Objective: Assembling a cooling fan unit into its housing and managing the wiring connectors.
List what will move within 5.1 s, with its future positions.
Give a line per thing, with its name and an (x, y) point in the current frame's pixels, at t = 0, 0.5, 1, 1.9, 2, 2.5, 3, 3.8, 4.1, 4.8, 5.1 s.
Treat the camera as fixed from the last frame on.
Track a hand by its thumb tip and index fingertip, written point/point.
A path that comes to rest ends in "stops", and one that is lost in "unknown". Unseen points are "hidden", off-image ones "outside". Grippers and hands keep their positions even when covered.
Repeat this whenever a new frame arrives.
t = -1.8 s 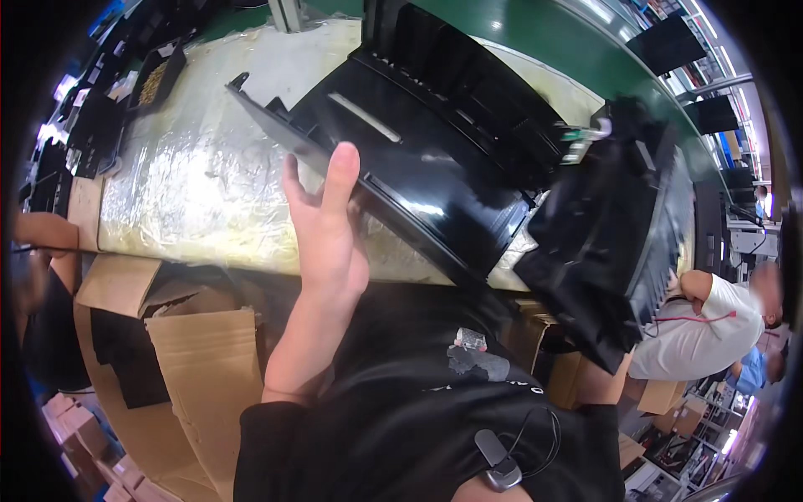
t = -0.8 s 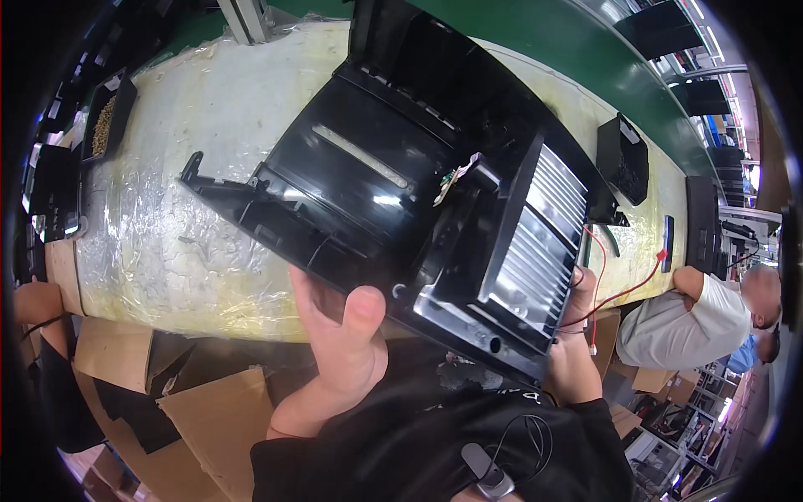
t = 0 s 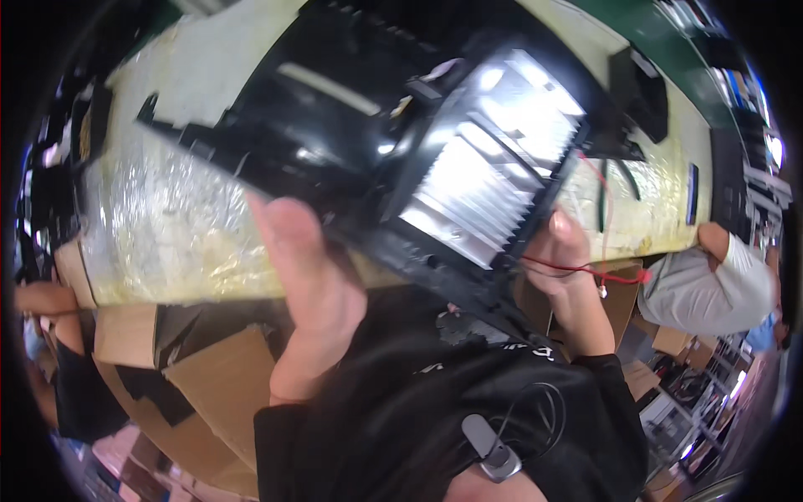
black plastic housing: (351, 125) (344, 111) (443, 79) outside outside (636, 3) stops
cooling fan unit with heatsink: (483, 169) (450, 151) (543, 170) (641, 11) (637, 6) (665, 21) (665, 21) (665, 21) (665, 21) hidden hidden
cooling fan unit with heatsink: hidden hidden outside outside outside outside hidden (620, 290) (632, 275) (563, 217) (488, 151)
left hand: (269, 208)/(280, 154) (363, 307)/(288, 222) (421, 253)/(359, 173) outside outside outside unknown
right hand: (553, 220)/(500, 177) (695, 173)/(674, 149) (605, 48)/(522, 50) (662, 21)/(653, 14) (671, 25)/(655, 18) (693, 46)/(686, 37) (683, 58)/(672, 21) (620, 294)/(663, 159) (639, 282)/(678, 162) (606, 178)/(590, 106) (539, 107)/(498, 82)

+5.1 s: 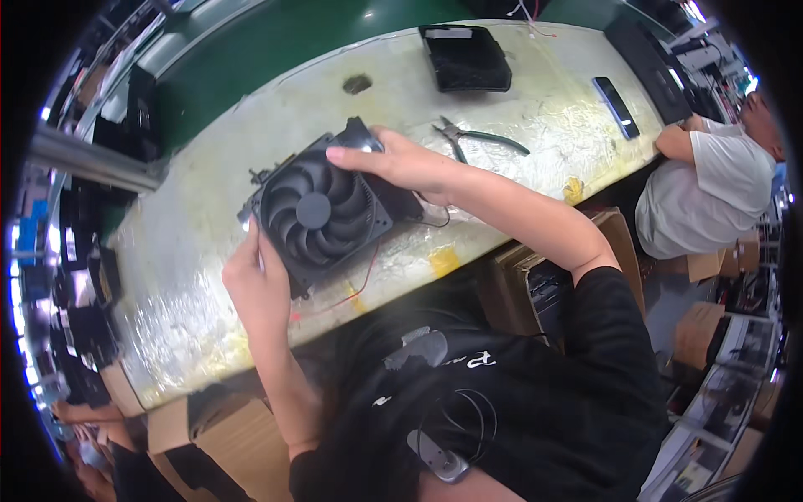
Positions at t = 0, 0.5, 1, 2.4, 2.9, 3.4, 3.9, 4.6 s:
thin black cable tie: hidden hidden hidden (267, 119) (257, 175) (247, 198) (259, 217) (276, 242)
left hand: (264, 231)/(258, 213) (271, 251)/(261, 223) (273, 251)/(259, 219) (275, 260)/(276, 237) (273, 262)/(274, 239) (273, 261)/(273, 238) (273, 263)/(275, 239) (294, 269)/(287, 246)
right hand: (327, 159)/(338, 148) (487, 66)/(472, 56) (492, 67)/(474, 64) (299, 96)/(283, 90) (248, 147)/(260, 134) (234, 184)/(239, 178) (245, 206)/(253, 201) (282, 229)/(276, 223)

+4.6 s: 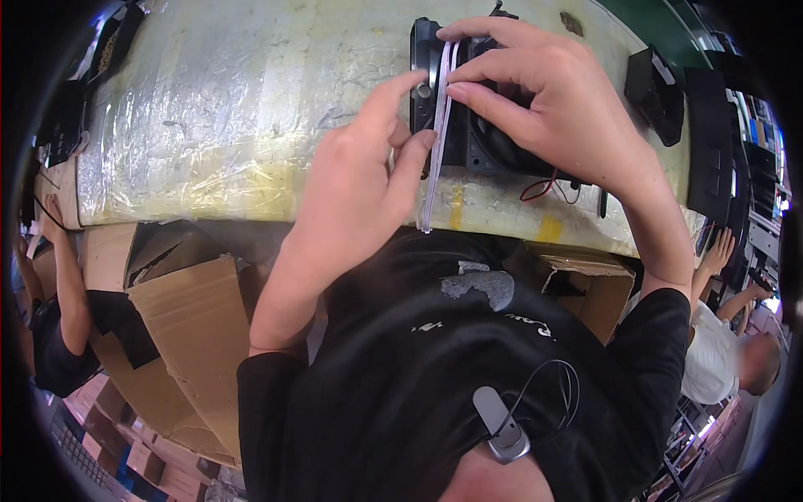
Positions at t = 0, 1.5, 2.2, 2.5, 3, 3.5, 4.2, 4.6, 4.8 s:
green-handled cutting pliers: (602, 203) (602, 203) (602, 203) (602, 203) (639, 180) (521, 138) (512, 151) (623, 146) (625, 150)
thin black cable tie: (442, 93) (454, 114) (426, 114) (415, 98) (421, 90) (423, 90) (315, 89) hidden hidden
left hand: (427, 136)/(432, 106) (449, 125)/(446, 106) (425, 123)/(435, 102) (416, 111)/(419, 96) (423, 103)/(419, 96) (426, 98)/(421, 91) (301, 94)/(299, 90) (279, 219)/(280, 220) (261, 211)/(259, 210)
right hand: (469, 88)/(460, 75) (477, 102)/(477, 100) (598, 140)/(609, 108) (600, 178)/(631, 155) (616, 184)/(643, 176) (576, 162)/(528, 82) (555, 153)/(529, 90) (613, 154)/(628, 134) (615, 153)/(629, 133)

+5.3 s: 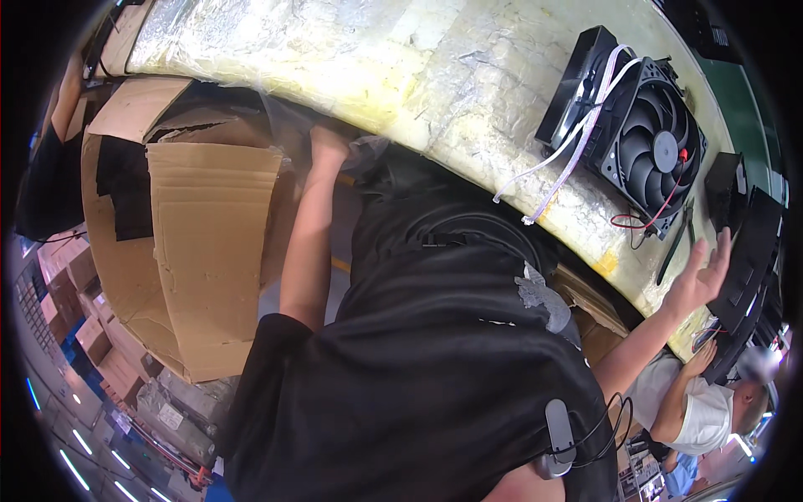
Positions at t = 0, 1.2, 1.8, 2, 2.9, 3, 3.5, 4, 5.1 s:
cooling fan unit with heatsink: (637, 141) (731, 265) (712, 315) (703, 345) (677, 396) (677, 389) (660, 296) (637, 253) (624, 230)
black plastic housing: hidden hidden (663, 114) (652, 120) (622, 130) (621, 130) (637, 111) (626, 76) (613, 78)
right hand: (704, 239)/(725, 231) (732, 336)/(738, 304) (683, 329)/(685, 315) (674, 360)/(684, 345) (669, 367)/(669, 341) (666, 362)/(658, 356) (686, 369)/(674, 283) (682, 297)/(657, 234) (673, 274)/(649, 214)

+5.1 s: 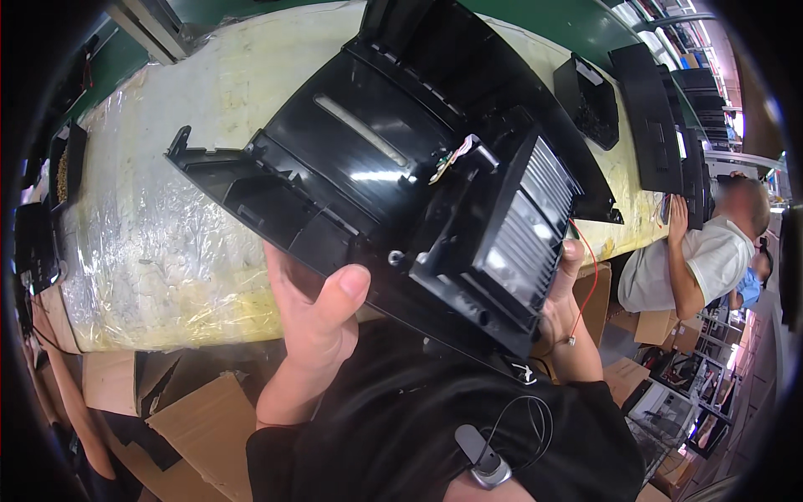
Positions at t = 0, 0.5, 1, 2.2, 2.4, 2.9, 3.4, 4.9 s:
cooling fan unit with heatsink: (499, 238) (515, 247) (500, 227) (467, 208) (597, 103) outside (592, 2) (592, 2)
black plastic housing: (383, 157) (385, 154) (374, 168) (387, 134) outside outside outside outside
black plastic housing: outside outside outside outside outside outside outside (519, 103)
left hand: (359, 268)/(301, 186) (367, 265)/(312, 186) (369, 245)/(315, 175) (399, 283)/(357, 222) (579, 119)/(536, 47) outside unknown
right hand: (563, 242)/(510, 208) (578, 252)/(532, 212) (563, 239)/(530, 225) (567, 145)/(534, 158) (671, 105)/(636, 74) outside outside (664, 361)/(652, 271)

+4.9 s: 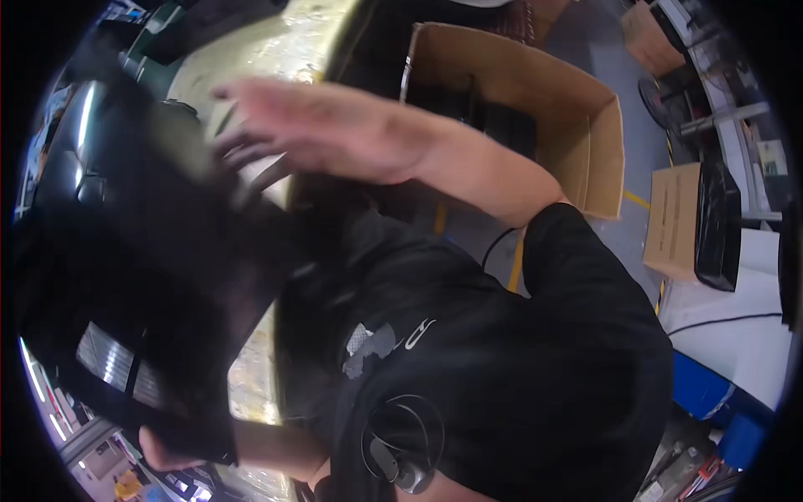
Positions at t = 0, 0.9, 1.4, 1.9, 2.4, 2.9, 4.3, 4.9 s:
black plastic housing: (151, 251) (535, 153) (517, 141) (541, 99) (506, 95) (452, 140) (415, 122) (415, 122)
small black parts bin: (139, 156) (139, 156) (139, 156) (139, 156) (139, 156) (139, 156) (140, 153) (130, 193)
left hand: (175, 416)/(149, 413) (439, 135)/(458, 149) (410, 144)/(455, 153) (211, 272)/(183, 242) (212, 331)/(195, 325) (217, 331)/(200, 326) (167, 183)/(129, 152) (152, 216)/(111, 197)
right hand: (226, 98)/(209, 104) (648, 165)/(592, 136) (619, 92)/(558, 71) (550, 29)/(552, 35) (473, 28)/(479, 39) (419, 99)/(449, 76) (208, 25)/(202, 10) (143, 64)/(143, 41)

